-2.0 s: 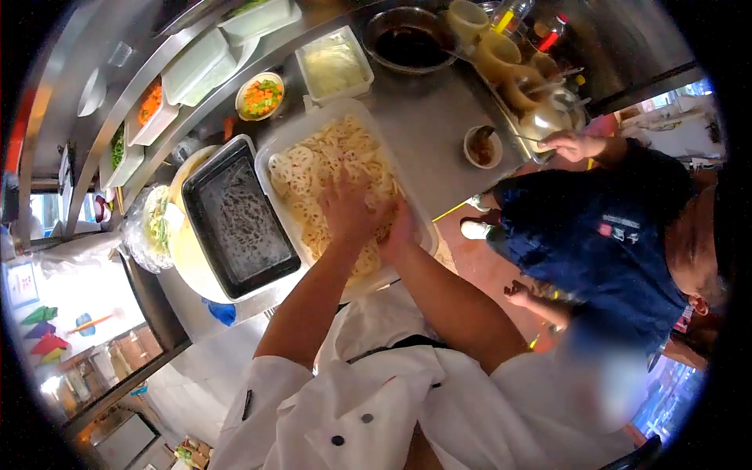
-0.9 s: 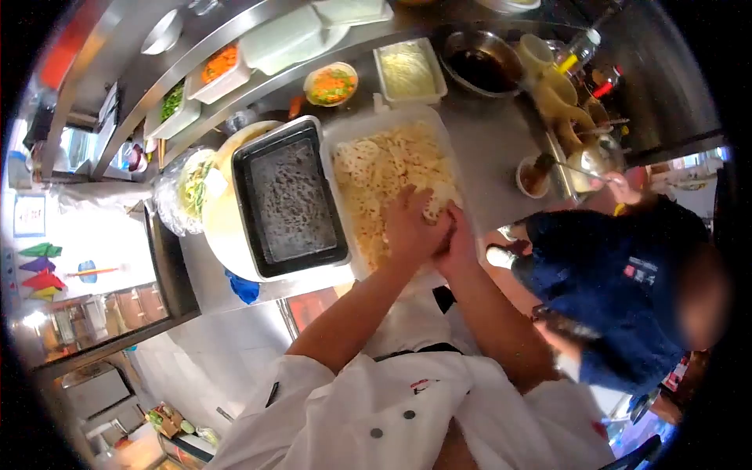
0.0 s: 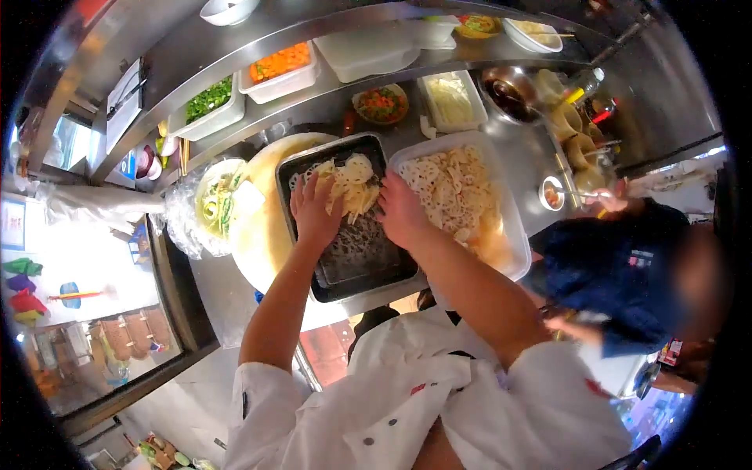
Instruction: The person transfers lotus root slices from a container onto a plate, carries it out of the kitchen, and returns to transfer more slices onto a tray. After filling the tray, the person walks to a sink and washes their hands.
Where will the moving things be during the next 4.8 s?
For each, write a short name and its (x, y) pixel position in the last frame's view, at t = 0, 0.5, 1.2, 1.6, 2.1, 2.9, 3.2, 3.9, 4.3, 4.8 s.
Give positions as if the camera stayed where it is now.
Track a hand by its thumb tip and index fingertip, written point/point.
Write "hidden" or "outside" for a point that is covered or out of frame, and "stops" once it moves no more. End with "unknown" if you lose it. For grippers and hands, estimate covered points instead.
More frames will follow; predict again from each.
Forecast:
handful of lotus root slices: hidden hidden (480, 226) (479, 225) (481, 221) (483, 221) (482, 218) (490, 212) (491, 207) (342, 203)
left hand: (336, 200)/(330, 181) (482, 232)/(486, 201) (488, 230)/(483, 204) (505, 213)/(498, 179) (498, 217)/(494, 194) (502, 211)/(490, 183) (504, 215)/(489, 190) (503, 218)/(497, 197) (506, 213)/(496, 188) (346, 214)/(328, 197)
right hand: (390, 170)/(376, 177) (519, 228)/(502, 221) (512, 216)/(497, 207) (505, 223)/(491, 215) (508, 214)/(489, 206) (512, 209)/(493, 201) (506, 212)/(487, 204) (510, 211)/(495, 208) (511, 203)/(497, 199) (364, 186)/(353, 193)

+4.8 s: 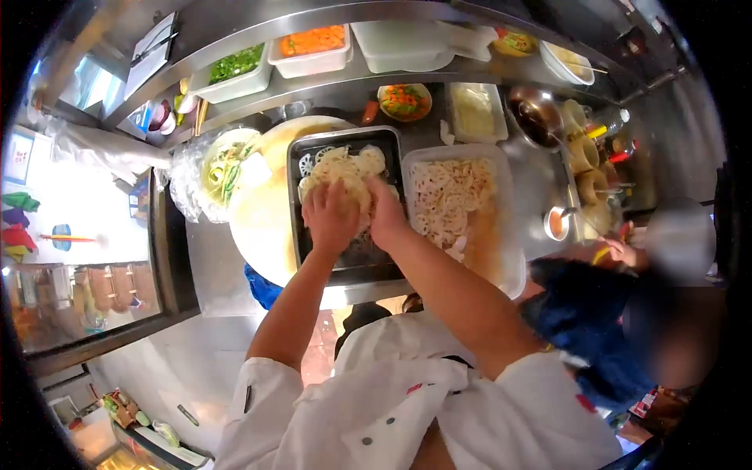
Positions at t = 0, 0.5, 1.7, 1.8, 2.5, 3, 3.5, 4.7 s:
handful of lotus root slices: (349, 192) (349, 209) (349, 209) (349, 209) (349, 209) (349, 209) (349, 209) hidden
handful of lotus root slices: hidden hidden (453, 263) (453, 263) (448, 258) (455, 257) (478, 246) (362, 239)
left hand: (351, 203)/(337, 183) (431, 257)/(435, 235) (468, 282)/(452, 245) (470, 284)/(454, 248) (462, 270)/(438, 246) (472, 269)/(455, 250) (494, 257)/(479, 231) (362, 247)/(338, 210)
right hand: (374, 179)/(362, 184) (516, 235)/(497, 238) (474, 244)/(449, 253) (478, 240)/(451, 245) (473, 239)/(448, 248) (475, 243)/(457, 253) (500, 228)/(478, 235) (415, 213)/(396, 230)

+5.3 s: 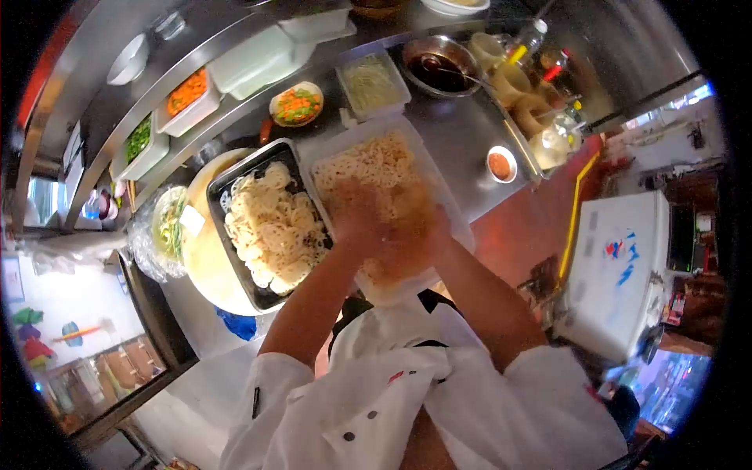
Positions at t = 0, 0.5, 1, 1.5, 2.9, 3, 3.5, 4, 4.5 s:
handful of lotus root slices: hidden (391, 219) (388, 216) (390, 214) (258, 204) (261, 202) (264, 202) (259, 206) hidden
left hand: (388, 222)/(373, 181) (386, 235)/(376, 203) (401, 220)/(374, 197) (399, 219)/(377, 200) (261, 202)/(232, 187) (257, 195)/(233, 178) (259, 201)/(251, 182) (245, 212)/(243, 196) (239, 205)/(239, 190)
right hand: (432, 198)/(418, 198) (406, 189)/(397, 195) (400, 189)/(382, 206) (396, 189)/(391, 211) (255, 175)/(253, 191) (253, 175)/(258, 191) (280, 217)/(288, 215) (283, 200)/(287, 191) (406, 232)/(413, 219)

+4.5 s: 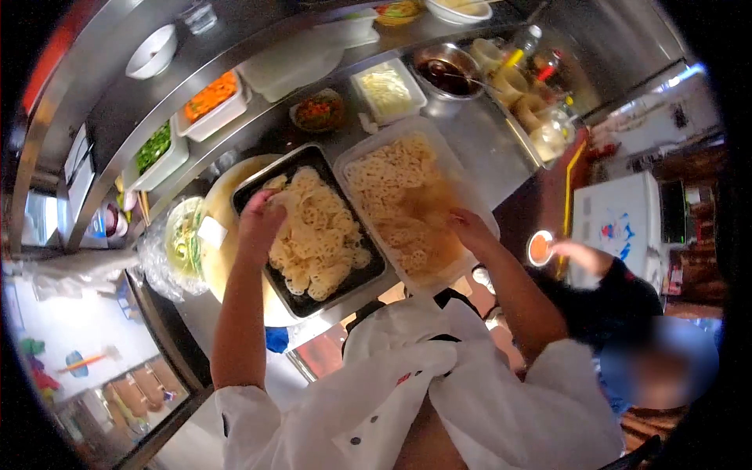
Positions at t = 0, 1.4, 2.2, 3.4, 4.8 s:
left hand: (284, 207)/(282, 193) (288, 268)/(271, 249) (285, 270)/(268, 255) (303, 272)/(287, 258) (301, 199)/(294, 197)
right hand: (445, 224)/(447, 213) (294, 248)/(297, 222) (441, 219)/(445, 202) (378, 242)/(376, 231) (446, 228)/(444, 219)

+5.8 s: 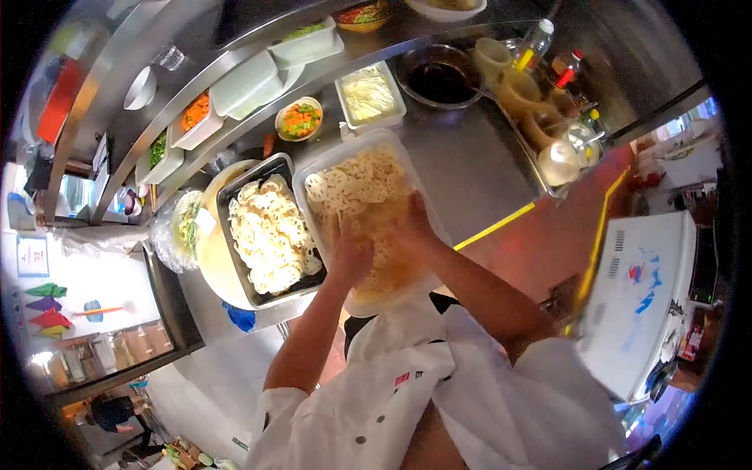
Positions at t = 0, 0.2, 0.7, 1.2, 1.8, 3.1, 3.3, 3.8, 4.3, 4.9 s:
left hand: (368, 242)/(354, 213) (354, 196)/(328, 170) (382, 227)/(368, 201) (355, 183)/(339, 165) (385, 262)/(382, 233) (379, 261)/(353, 234) (398, 269)/(377, 242) (378, 269)/(374, 249) (366, 258)/(361, 249) (353, 296)/(355, 289)
right hand: (391, 222)/(410, 194) (390, 213)/(409, 187) (366, 183)/(354, 161) (378, 231)/(366, 200) (370, 194)/(356, 169) (381, 230)/(377, 204) (394, 250)/(383, 229) (391, 242)/(387, 220) (385, 238)/(382, 226) (390, 277)/(383, 265)

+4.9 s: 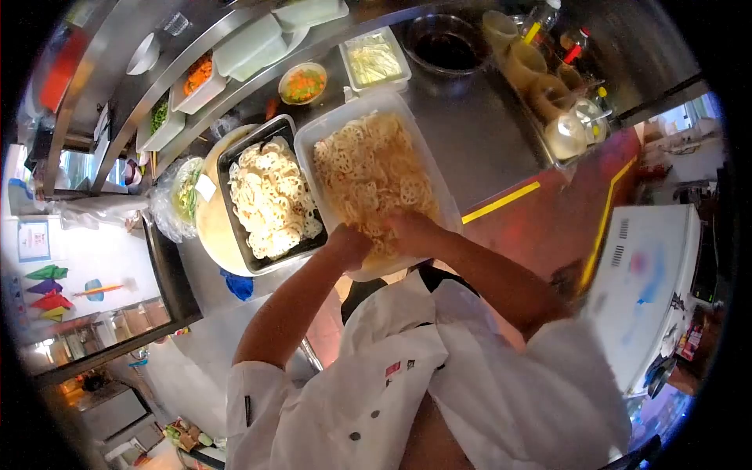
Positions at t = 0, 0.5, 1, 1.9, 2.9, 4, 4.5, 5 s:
translucent plastic tub: (376, 183) (376, 183) (376, 183) (376, 181) (377, 178) (346, 168) (364, 182) (392, 175)
left hand: (353, 259)/(356, 252) (361, 249)/(366, 245) (363, 252)/(368, 239) (350, 216)/(332, 200) (318, 242)/(316, 247) (312, 252)/(315, 257) (325, 264)/(320, 268) (338, 227)/(331, 228)
right hand: (392, 238)/(385, 225) (407, 223)/(404, 214) (406, 218)/(404, 212) (429, 194)/(437, 163) (437, 151)/(448, 148) (369, 104)/(379, 101) (416, 133)/(426, 133) (456, 179)/(463, 180)

